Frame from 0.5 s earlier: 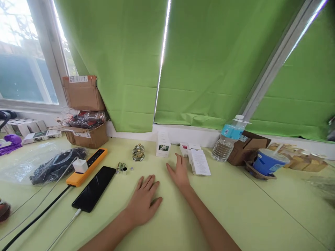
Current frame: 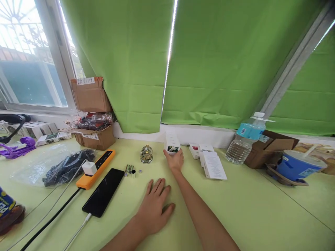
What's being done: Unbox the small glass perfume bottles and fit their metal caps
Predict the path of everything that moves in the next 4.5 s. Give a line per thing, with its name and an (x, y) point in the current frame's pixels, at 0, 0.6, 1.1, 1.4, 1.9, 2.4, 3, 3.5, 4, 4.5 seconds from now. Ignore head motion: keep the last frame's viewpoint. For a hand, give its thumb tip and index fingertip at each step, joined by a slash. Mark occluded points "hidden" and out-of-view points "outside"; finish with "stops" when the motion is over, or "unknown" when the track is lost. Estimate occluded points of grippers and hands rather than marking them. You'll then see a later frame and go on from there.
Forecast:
white perfume box with white flower picture: (173, 148) (178, 170) (172, 190) (172, 193) (171, 190) (173, 197) (170, 191) (173, 194) (174, 197) (174, 192)
left hand: (174, 207)/(174, 190) (170, 199)/(167, 178) (170, 196)/(168, 179) (171, 193)/(169, 185) (169, 190)/(166, 178) (170, 206)/(172, 188) (167, 192)/(164, 189) (168, 194)/(168, 179) (168, 198)/(169, 185) (162, 189)/(164, 181)
right hand: (166, 151)/(180, 149) (172, 176)/(178, 167) (172, 201)/(171, 173) (171, 199)/(167, 175) (174, 200)/(167, 178) (173, 200)/(164, 185) (167, 204)/(166, 180) (168, 210)/(165, 181) (167, 212)/(165, 184) (168, 209)/(168, 179)

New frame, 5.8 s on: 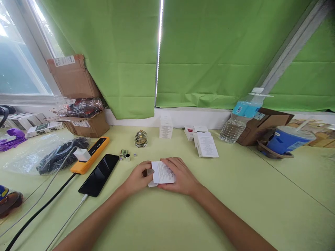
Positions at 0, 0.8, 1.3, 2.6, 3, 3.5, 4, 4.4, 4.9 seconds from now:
left hand: (156, 175)/(162, 172) (151, 180)/(154, 179) (152, 178)/(155, 179) (157, 180)/(162, 170) (158, 181)/(161, 175) (157, 181)/(159, 176) (157, 180)/(161, 178) (157, 180)/(163, 177) (157, 179)/(161, 178)
right hand: (161, 187)/(160, 162) (160, 188)/(161, 162) (161, 187)/(162, 162) (155, 190)/(156, 163) (156, 190)/(157, 164) (159, 188)/(151, 165) (157, 189)/(152, 172) (157, 189)/(156, 174) (156, 189)/(155, 175)

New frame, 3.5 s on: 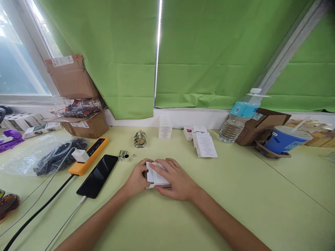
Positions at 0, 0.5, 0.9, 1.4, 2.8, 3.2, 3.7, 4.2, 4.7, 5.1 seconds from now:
gold metal cap: hidden hidden hidden hidden (154, 175) (150, 169) (141, 159) (124, 156) stops
left hand: (156, 181)/(158, 176) (156, 180)/(161, 179) (156, 180)/(162, 177) (156, 180)/(160, 179) (158, 180)/(161, 179) (155, 172)/(155, 169) (146, 160)/(147, 151) (133, 155)/(129, 157) (128, 153)/(126, 151) (128, 154)/(127, 149)
right hand: (158, 189)/(150, 166) (157, 190)/(151, 173) (156, 190)/(155, 174) (156, 190)/(154, 176) (157, 191)/(154, 175) (161, 186)/(160, 172) stops

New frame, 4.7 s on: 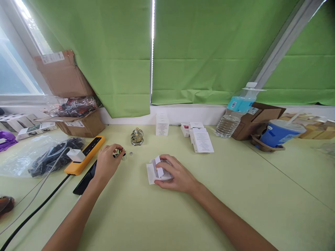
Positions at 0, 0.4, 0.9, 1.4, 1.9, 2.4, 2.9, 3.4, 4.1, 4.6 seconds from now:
gold metal cap: (117, 153) (118, 153) (118, 153) (117, 153) (118, 154) (119, 156) (121, 157) (124, 157) stops
left hand: (124, 152)/(122, 150) (124, 152)/(124, 147) (124, 153)/(124, 147) (124, 152)/(123, 146) (130, 157)/(129, 155) (129, 158)/(129, 154) (131, 154)/(131, 153) (155, 176)/(158, 171) (152, 177)/(155, 177) (155, 176)/(155, 179)

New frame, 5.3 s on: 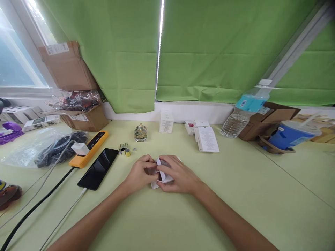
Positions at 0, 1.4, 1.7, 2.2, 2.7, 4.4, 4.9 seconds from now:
white perfume box with white flower picture: (165, 172) (168, 171) (170, 169) (173, 167) (170, 163) (175, 157) (175, 157)
small clear glass perfume bottle: hidden (161, 169) (160, 167) (157, 165) (144, 164) stops
left hand: (156, 174)/(158, 177) (157, 172)/(157, 171) (155, 170)/(156, 168) (149, 165)/(150, 165) (145, 158)/(145, 157) unknown
right hand: (162, 183)/(157, 172) (165, 181)/(163, 168) (167, 180)/(164, 166) (169, 177)/(166, 164) (169, 172)/(168, 161) (173, 163)/(174, 153) (171, 164)/(173, 154)

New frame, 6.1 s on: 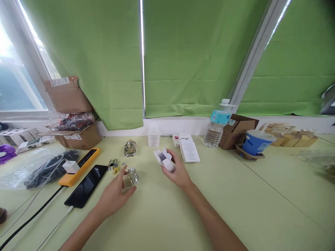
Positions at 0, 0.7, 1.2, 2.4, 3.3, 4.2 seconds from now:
white perfume box with white flower picture: (166, 161) (192, 156) (187, 164) stops
white perfume box with green floral picture: (153, 139) (153, 139) (153, 139) (152, 136) (151, 157) (152, 169)
small clear glass perfume bottle: (133, 176) (131, 157) (128, 153) stops
left hand: (135, 185)/(128, 167) (139, 158)/(127, 154) (136, 153)/(120, 146) (152, 167)/(155, 163) (150, 158)/(145, 150) (145, 165)/(149, 158)
right hand: (164, 167)/(167, 151) (196, 152)/(196, 151) (201, 150)/(200, 147) (149, 143)/(162, 136) (148, 163)/(154, 155) (149, 178)/(150, 162)

